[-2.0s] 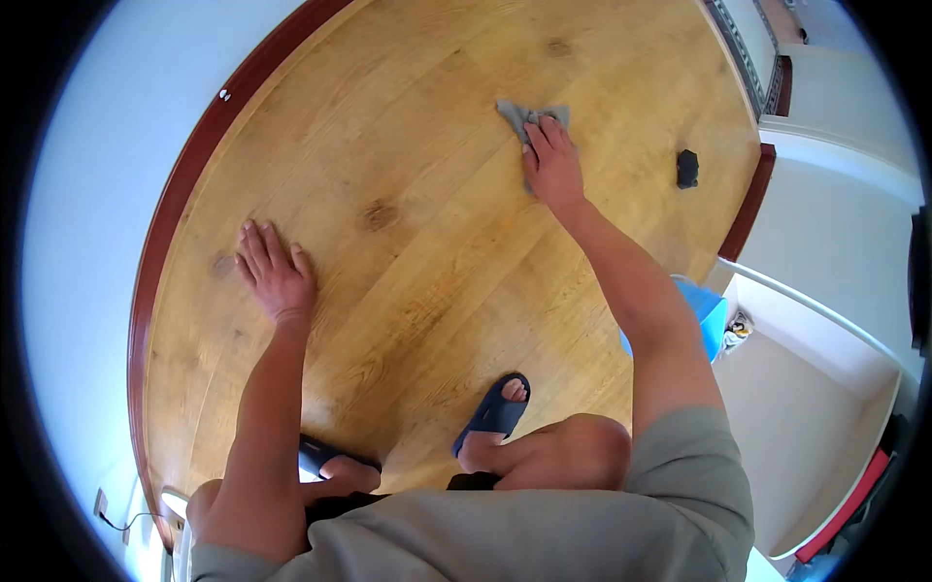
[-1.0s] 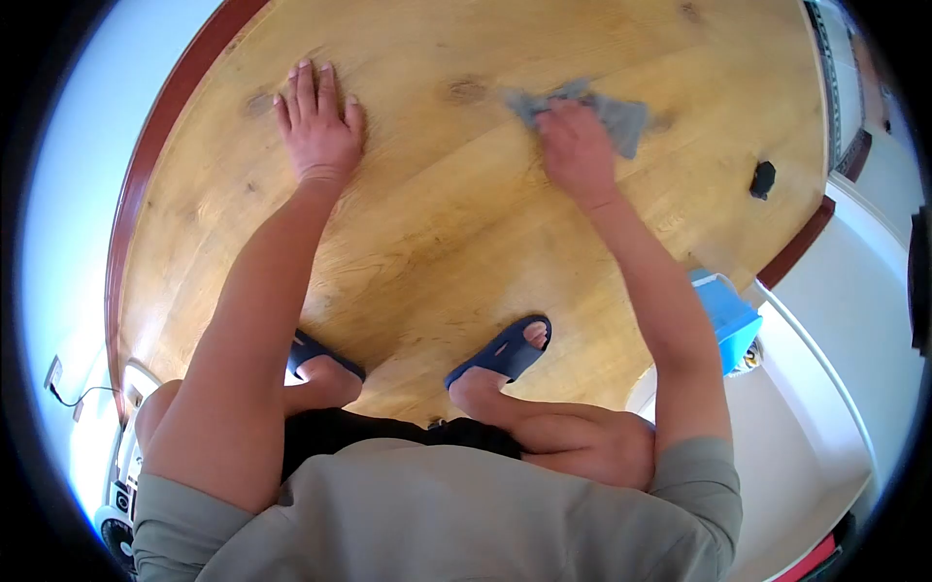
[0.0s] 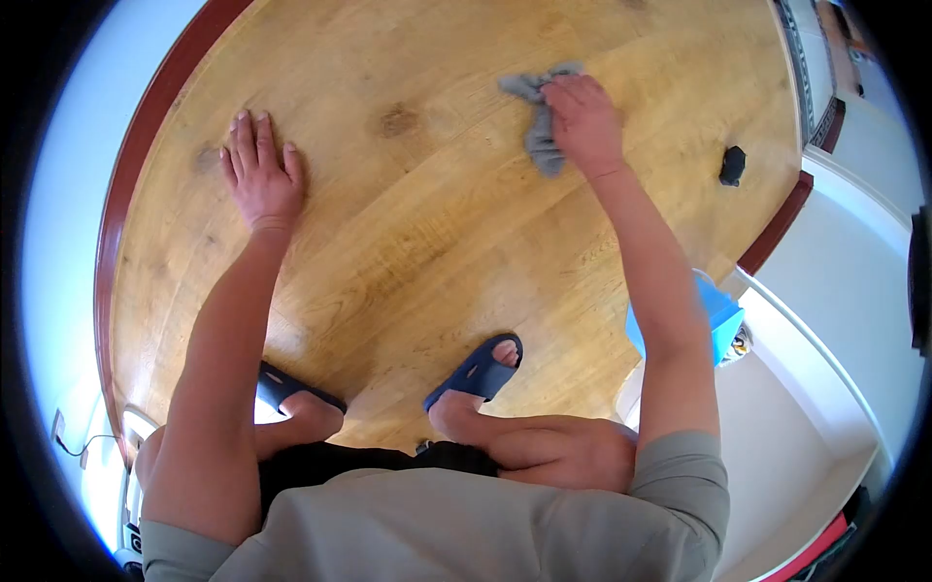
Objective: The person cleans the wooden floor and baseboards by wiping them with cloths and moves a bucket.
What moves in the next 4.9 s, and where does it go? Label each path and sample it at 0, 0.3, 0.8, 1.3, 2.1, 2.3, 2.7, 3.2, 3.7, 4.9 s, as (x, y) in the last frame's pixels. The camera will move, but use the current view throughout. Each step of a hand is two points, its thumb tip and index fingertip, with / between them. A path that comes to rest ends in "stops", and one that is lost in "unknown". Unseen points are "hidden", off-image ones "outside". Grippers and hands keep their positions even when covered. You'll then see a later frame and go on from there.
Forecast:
gray cleaning cloth: (542, 116) (494, 149) (470, 152) (469, 155) (454, 177) (434, 205) (477, 154) (430, 199) (536, 138) (558, 106)
right hand: (553, 100)/(544, 88) (448, 202)/(435, 187) (452, 186)/(443, 160) (468, 170)/(451, 150) (448, 191)/(436, 162) (388, 243)/(368, 222) (492, 156)/(474, 133) (399, 229)/(379, 217) (505, 152)/(497, 125) (561, 107)/(556, 85)

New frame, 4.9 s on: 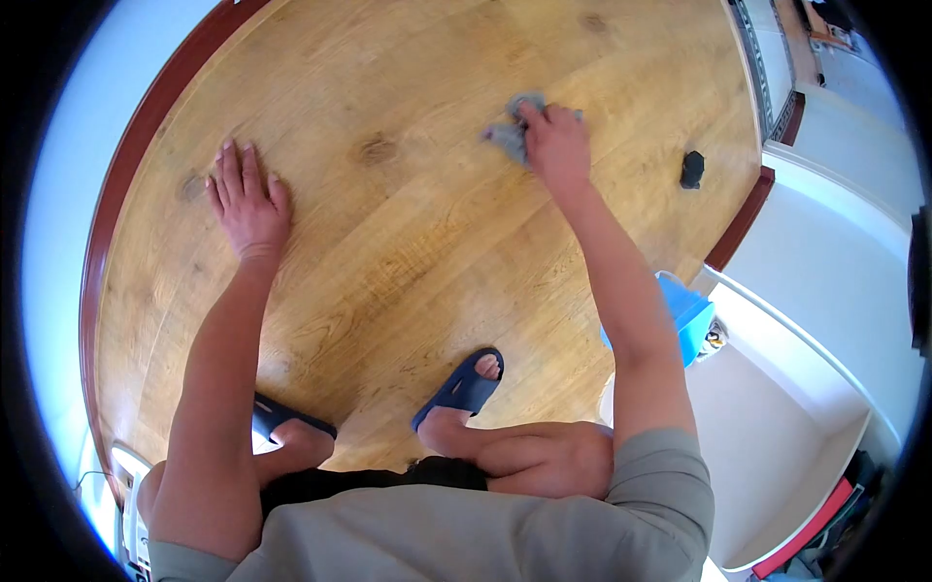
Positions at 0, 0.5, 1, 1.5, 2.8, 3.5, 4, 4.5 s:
gray cleaning cloth: (524, 128) (548, 124) (541, 125) (540, 118) (490, 146) (523, 118) (417, 208) (418, 211)
right hand: (527, 129)/(522, 109) (532, 130)/(528, 111) (541, 116)/(541, 108) (537, 123)/(531, 108) (485, 160)/(480, 146) (527, 122)/(537, 102) (406, 230)/(395, 202) (404, 232)/(401, 206)

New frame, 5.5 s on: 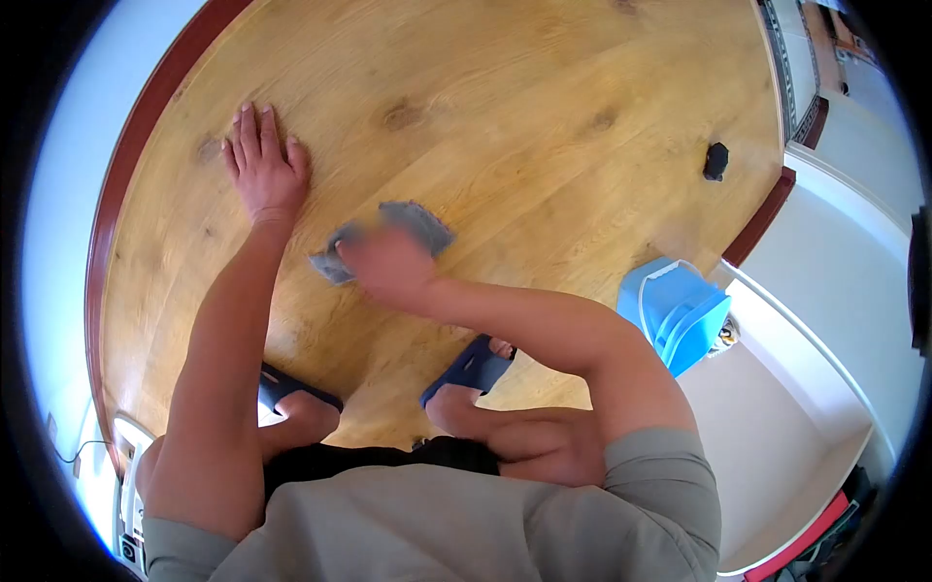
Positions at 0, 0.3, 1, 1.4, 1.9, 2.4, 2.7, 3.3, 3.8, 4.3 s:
gray cleaning cloth: (383, 240) (421, 200) (525, 111) (542, 96) (459, 155) (436, 178) (493, 127) (412, 196) (579, 80) (519, 7)
right hand: (363, 274)/(347, 244) (430, 219)/(414, 190) (536, 122)/(535, 96) (553, 106)/(554, 82) (452, 173)/(451, 143) (453, 180)/(444, 161) (496, 138)/(495, 115) (430, 202)/(414, 180) (587, 65)/(597, 50) (514, 1)/outside

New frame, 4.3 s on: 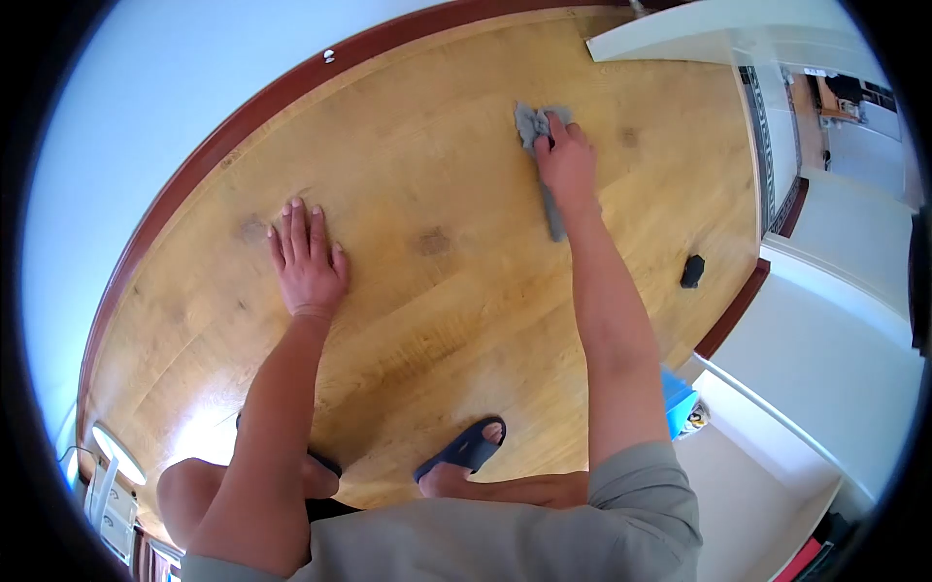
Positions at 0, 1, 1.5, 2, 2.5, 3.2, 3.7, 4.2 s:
gray cleaning cloth: (543, 145) (463, 171) (492, 162) (498, 157) (545, 152) (538, 153) (524, 142) (409, 200)
right hand: (540, 139)/(549, 118) (466, 181)/(469, 155) (500, 164)/(499, 140) (495, 165)/(499, 149) (544, 134)/(548, 116) (538, 139)/(544, 127) (527, 137)/(534, 131) (395, 217)/(394, 206)

